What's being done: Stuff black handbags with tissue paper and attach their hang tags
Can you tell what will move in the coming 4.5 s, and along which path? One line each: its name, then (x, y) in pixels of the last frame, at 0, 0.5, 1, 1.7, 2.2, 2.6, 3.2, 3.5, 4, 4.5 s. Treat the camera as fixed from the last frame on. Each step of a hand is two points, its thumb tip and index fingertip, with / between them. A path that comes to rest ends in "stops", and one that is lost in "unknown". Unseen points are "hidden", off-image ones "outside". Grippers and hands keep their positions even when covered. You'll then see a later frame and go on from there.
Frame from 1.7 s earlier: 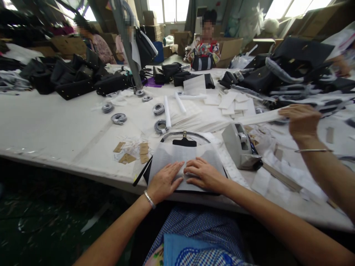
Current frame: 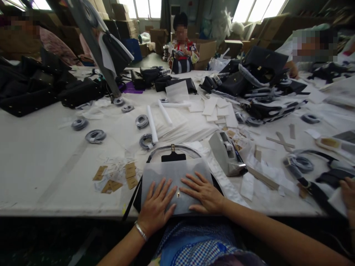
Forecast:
black handbag with gold clasp: (175, 185) (175, 185) (175, 185) (176, 177) (175, 177) (174, 180) (176, 188) stops
translucent protective sheet: (176, 185) (177, 185) (178, 180) (176, 173) (176, 175) (175, 178) (178, 187) (179, 190) (179, 190) (178, 194)
left hand: (172, 204)/(177, 188) (173, 205)/(178, 189) (166, 198)/(172, 190) (170, 177)/(166, 170) (169, 177)/(165, 172) (168, 177)/(165, 173) (179, 203)/(181, 181) (178, 205)/(182, 183) (179, 206)/(182, 185) (181, 209)/(176, 189)
right hand: (192, 211)/(181, 190) (193, 213)/(183, 190) (198, 190)/(190, 179) (186, 172)/(186, 167) (185, 176)/(190, 174) (183, 174)/(188, 173) (182, 175)/(188, 172) (182, 173)/(187, 170) (174, 152)/(172, 145) (186, 191)/(176, 192)

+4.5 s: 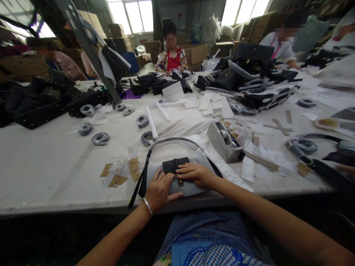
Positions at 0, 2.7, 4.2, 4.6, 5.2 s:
white rectangular foam pad: hidden hidden (215, 106) (196, 145) (170, 174)
left hand: (182, 193)/(176, 176) (176, 193)/(186, 188) unknown
right hand: (186, 177)/(177, 178) (198, 150)/(194, 147) (224, 104)/(224, 106) (218, 150)/(213, 141) (186, 184)/(181, 170)

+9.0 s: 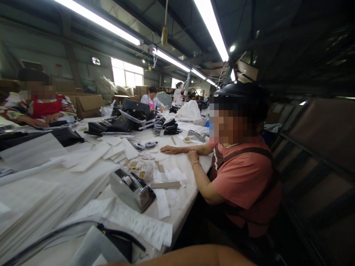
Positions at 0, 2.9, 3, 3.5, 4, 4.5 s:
white rectangular foam pad: (99, 262) (99, 262) (99, 262) (99, 262) outside outside

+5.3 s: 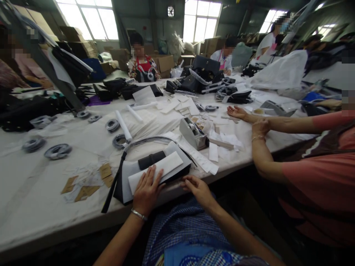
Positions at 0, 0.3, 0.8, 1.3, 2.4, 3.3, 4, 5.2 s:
black handbag with gold clasp: (154, 171) (154, 171) (154, 171) (154, 172) (154, 174) (155, 173) (151, 175) (146, 175)
translucent protective sheet: (154, 173) (154, 173) (154, 173) (154, 171) (152, 175) (153, 174) (150, 175) (142, 174)
white rectangular foam pad: (156, 172) (154, 174) (154, 175) (153, 179) (155, 173) (155, 173) (150, 175) (142, 170)
white paper roll: (123, 126) (123, 126) (123, 125) (154, 168) hidden hidden hidden (171, 164)
left hand: (163, 183)/(163, 170) (161, 182)/(162, 170) (162, 183)/(162, 170) (152, 184)/(161, 168) (154, 184)/(162, 169) (160, 181)/(167, 168) (157, 183)/(164, 170) (155, 179)/(152, 165)
right hand: (186, 181)/(183, 181) (166, 162)/(163, 159) (123, 132)/(126, 132) (189, 156)/(185, 150) (192, 173)/(186, 166) (183, 173)/(176, 167) (186, 175)/(184, 168) (196, 159)/(194, 159)

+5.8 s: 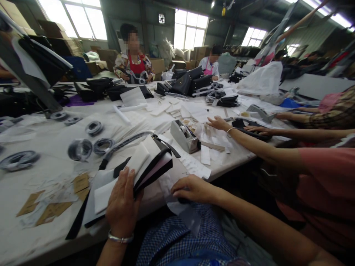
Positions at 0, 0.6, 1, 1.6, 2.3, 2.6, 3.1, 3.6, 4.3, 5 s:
black handbag with gold clasp: (130, 182) (131, 172) (137, 177) (137, 182) (136, 182) (135, 180) (133, 176) stops
translucent protective sheet: (122, 182) (110, 180) (130, 177) (137, 184) (136, 184) (134, 181) (132, 178) stops
white rectangular foam pad: (123, 178) (117, 168) (131, 177) (140, 182) (139, 181) (137, 178) (135, 178) stops
white paper roll: (156, 168) (141, 165) (161, 172) hidden hidden hidden hidden hidden hidden hidden
thin tissue paper strip: (180, 198) (167, 190) (170, 190) (158, 151) (148, 144) (154, 150) (160, 171) (164, 178) stops
left hand: (140, 186)/(132, 171) (135, 183)/(116, 168) (141, 189)/(140, 173) (143, 194)/(154, 180) (142, 193)/(153, 178) (139, 190)/(150, 175) (139, 187)/(149, 172) (153, 183)/(159, 170) (154, 183)/(161, 171) (154, 184)/(159, 169)
right hand: (175, 192)/(169, 192) (156, 180)/(152, 167) (168, 167)/(167, 168) (149, 151)/(154, 152) (148, 148)/(151, 147) (152, 152)/(152, 151) (169, 175)/(155, 174) (171, 178)/(160, 177) (147, 162)/(151, 159) (178, 190)/(173, 183)

